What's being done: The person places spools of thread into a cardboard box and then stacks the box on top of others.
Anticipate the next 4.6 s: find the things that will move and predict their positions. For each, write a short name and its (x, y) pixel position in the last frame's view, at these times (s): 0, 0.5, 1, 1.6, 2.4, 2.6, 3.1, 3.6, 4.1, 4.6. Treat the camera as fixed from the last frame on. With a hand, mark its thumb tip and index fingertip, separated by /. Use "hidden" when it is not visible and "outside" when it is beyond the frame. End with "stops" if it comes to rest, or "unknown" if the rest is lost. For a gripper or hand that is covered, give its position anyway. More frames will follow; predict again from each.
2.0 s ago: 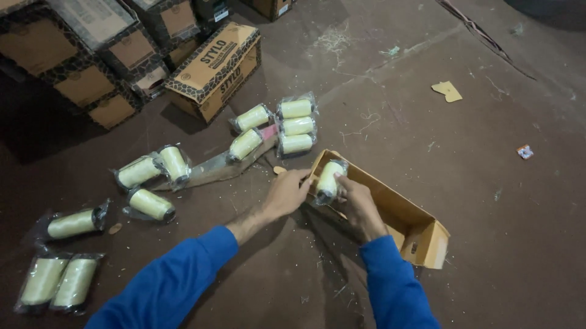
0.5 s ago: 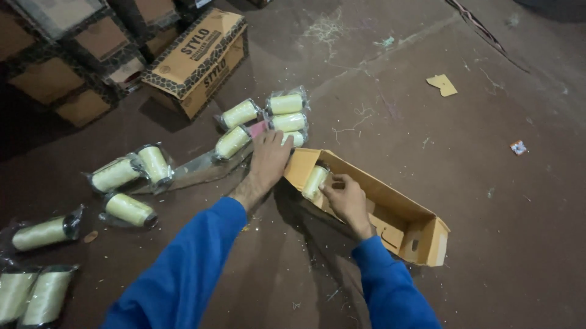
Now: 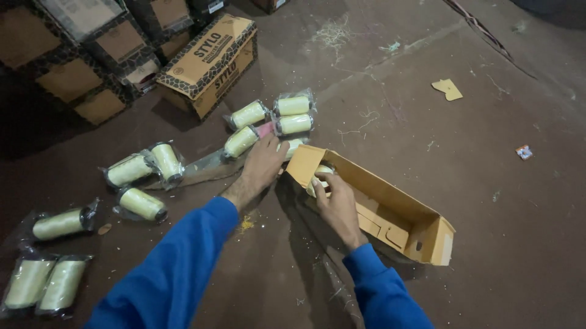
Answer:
wrapped pale yellow thread spool: (320, 179) (321, 180) (347, 185) (336, 195) stops
wrapped pale yellow thread spool: (291, 147) (281, 131) (319, 184) stops
wrapped pale yellow thread spool: (295, 124) (295, 124) (295, 124) (295, 124) (295, 124) (295, 124) (299, 122) (302, 129) (315, 123) (355, 183)
wrapped pale yellow thread spool: (293, 105) (293, 105) (293, 105) (293, 105) (293, 105) (293, 105) (298, 102) (300, 109) (301, 110) (339, 168)
left hand: (278, 168)/(281, 148) (285, 149)/(272, 128) (322, 194)/(323, 170) (310, 191)/(319, 174) (315, 179)/(316, 172) (301, 155)/(303, 150) (306, 138)/(310, 91) (299, 143)/(312, 105) (321, 147)/(303, 97) (347, 174)/(345, 148)
right hand: (315, 183)/(316, 175) (321, 183)/(317, 178) (338, 179)/(350, 182) (335, 197)/(342, 195) (326, 188)/(340, 196) (331, 190)/(346, 195) (334, 196)/(345, 193) (330, 195)/(342, 192) (339, 196)/(340, 195) (358, 179)/(351, 180)

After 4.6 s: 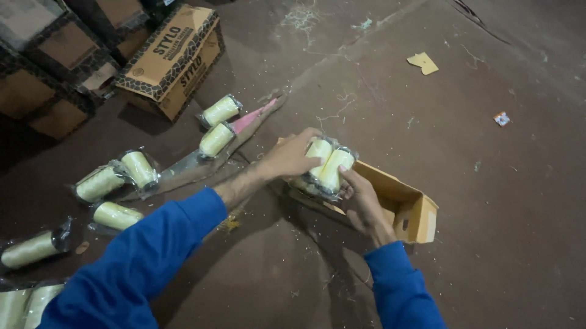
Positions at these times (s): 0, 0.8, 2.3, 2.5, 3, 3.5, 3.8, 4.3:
wrapped pale yellow thread spool: (336, 170) (335, 187) stops
wrapped pale yellow thread spool: (318, 156) (314, 160) (362, 199) (354, 198) stops
wrapped pale yellow thread spool: (216, 140) (216, 140) (216, 140) (216, 140) (216, 140) (216, 140) (220, 134) (227, 135)
long open cardboard box: (363, 196) (363, 196) (359, 194) (359, 192) (363, 191) (361, 195) (352, 186) (352, 186)
left hand: (328, 162)/(324, 135) (314, 173)/(315, 147) (293, 171)/(305, 150) (293, 172)/(304, 153) (294, 172)/(302, 153) (286, 171)/(288, 163) (227, 151)/(229, 136) (218, 149)/(207, 127)
right hand: (339, 165)/(333, 167) (335, 187)/(338, 196) (358, 200)/(374, 198) (356, 202)/(363, 199) (349, 196)/(356, 198) (342, 186)/(357, 186) (263, 178)/(271, 166) (238, 123)/(216, 99)

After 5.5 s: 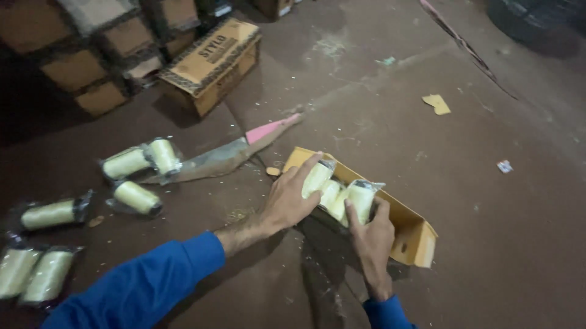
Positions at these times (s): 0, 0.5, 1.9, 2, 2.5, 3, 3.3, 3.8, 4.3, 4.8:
wrapped pale yellow thread spool: (317, 179) (343, 187) (392, 221) (401, 231) (392, 232) (392, 232) (392, 244) hidden hidden hidden
wrapped pale yellow thread spool: (359, 202) (382, 223) (375, 226) stops
long open cardboard box: (363, 208) (363, 208) (363, 208) (363, 208) (357, 207) (360, 208) (310, 173) stops
left hand: (319, 193)/(320, 152) (346, 201)/(349, 169) (388, 235)/(382, 195) (380, 256)/(384, 223) (351, 239)/(358, 240) (349, 237)/(358, 231) (281, 231)/(289, 217) (154, 242)/(155, 231) (142, 224)/(144, 208) (151, 218)/(146, 198)
right hand: (349, 203)/(371, 198) (374, 219)/(390, 230) (392, 213)/(399, 218) (400, 223)/(423, 225) (385, 244)/(388, 239) (377, 233)/(387, 230) (323, 224)/(330, 218) (180, 237)/(177, 223) (148, 188)/(110, 160) (149, 182)/(137, 156)

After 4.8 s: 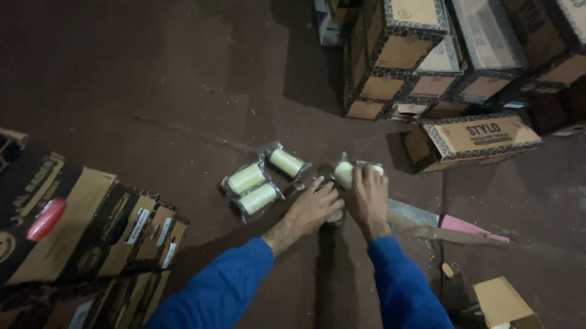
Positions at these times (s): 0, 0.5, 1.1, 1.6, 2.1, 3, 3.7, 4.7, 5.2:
wrapped pale yellow thread spool: (330, 203) (373, 285) (368, 301) stops
wrapped pale yellow thread spool: (348, 174) (401, 284) (402, 289) stops
wrapped pale yellow thread spool: (375, 175) (375, 175) (369, 180) (381, 214) (384, 240) (395, 250) stops
wrapped pale yellow thread spool: (287, 162) (287, 162) (283, 160) (346, 224) (352, 274) stops
wrapped pale yellow thread spool: (246, 178) (246, 178) (246, 178) (246, 178) (246, 178) (266, 193) (369, 229) (461, 291) outside
wrapped pale yellow thread spool: (258, 198) (258, 198) (258, 198) (258, 198) (258, 198) (268, 228) (361, 298) outside outside
left hand: (325, 217)/(339, 203) (376, 300)/(364, 278) (307, 167)/(312, 157) (346, 234)/(345, 213) (347, 263)/(337, 243) (271, 203)/(260, 188) (370, 245)/(363, 213) (463, 316)/(449, 275) outside/(456, 316)
right hand: (345, 191)/(357, 169) (389, 290)/(412, 290) (366, 199)/(390, 186) (369, 226)/(396, 208) (370, 249)/(389, 232) (281, 237)/(270, 217) (346, 293)/(353, 289) outside outside

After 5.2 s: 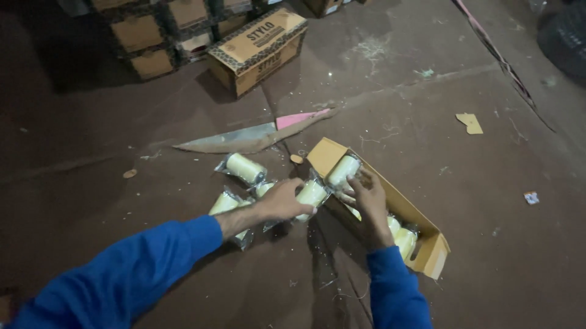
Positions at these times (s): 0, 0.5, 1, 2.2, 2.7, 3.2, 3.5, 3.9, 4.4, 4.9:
wrapped pale yellow thread spool: (266, 191) (266, 191) (266, 191) (296, 214) (312, 219) (306, 215) (323, 217) (359, 218) (377, 207) (368, 201)
wrapped pale yellow thread spool: (310, 197) (320, 209) (339, 199) (358, 191) stops
left hand: (316, 213)/(305, 188) (326, 221)/(316, 200) (342, 206)/(331, 187) (288, 227)/(304, 207) (306, 233)/(317, 211) (310, 223)/(311, 202) (329, 214)/(319, 202) (338, 203)/(335, 196) (318, 212)/(327, 177) (316, 216)/(328, 181)
right hand: (348, 176)/(363, 170) (330, 175)/(348, 166) (363, 197)/(364, 192) (358, 197)/(374, 193) (346, 190)/(365, 193) (359, 192)/(378, 197) (368, 203)/(374, 201) (359, 218)/(386, 208) (376, 210)/(390, 205) (362, 205)/(375, 204)

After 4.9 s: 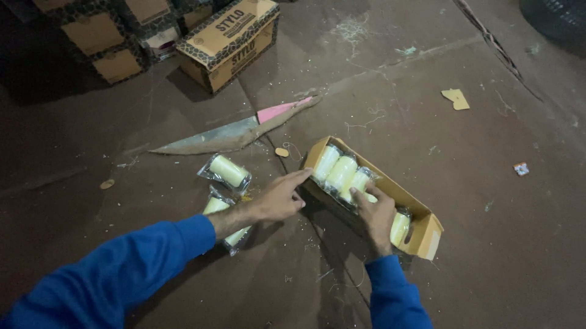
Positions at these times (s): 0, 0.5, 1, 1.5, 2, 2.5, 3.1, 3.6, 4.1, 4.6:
wrapped pale yellow thread spool: (237, 235) (237, 235) (237, 235) (237, 235) (227, 231) (240, 236) (315, 222) (382, 200) (370, 195) (377, 202)
wrapped pale yellow thread spool: (215, 207) (215, 207) (215, 207) (212, 215) (210, 222) (212, 211) (266, 222) (320, 219) (322, 224) (349, 231)
left hand: (303, 206)/(313, 170) (260, 219)/(260, 204) (246, 226)/(244, 215) (241, 201)/(246, 198) (225, 205)/(217, 182) (226, 220)/(211, 199) (275, 224)/(265, 197) (329, 229)/(321, 187) (331, 231)/(326, 196) (356, 235)/(346, 201)
right hand: (351, 190)/(364, 187) (351, 189)/(370, 183) (357, 198)/(374, 193) (274, 227)/(279, 220) (242, 252)/(229, 227) (249, 244)/(237, 232) (306, 226)/(324, 206) (381, 206)/(400, 201) (365, 199)/(380, 194) (383, 209)/(393, 208)

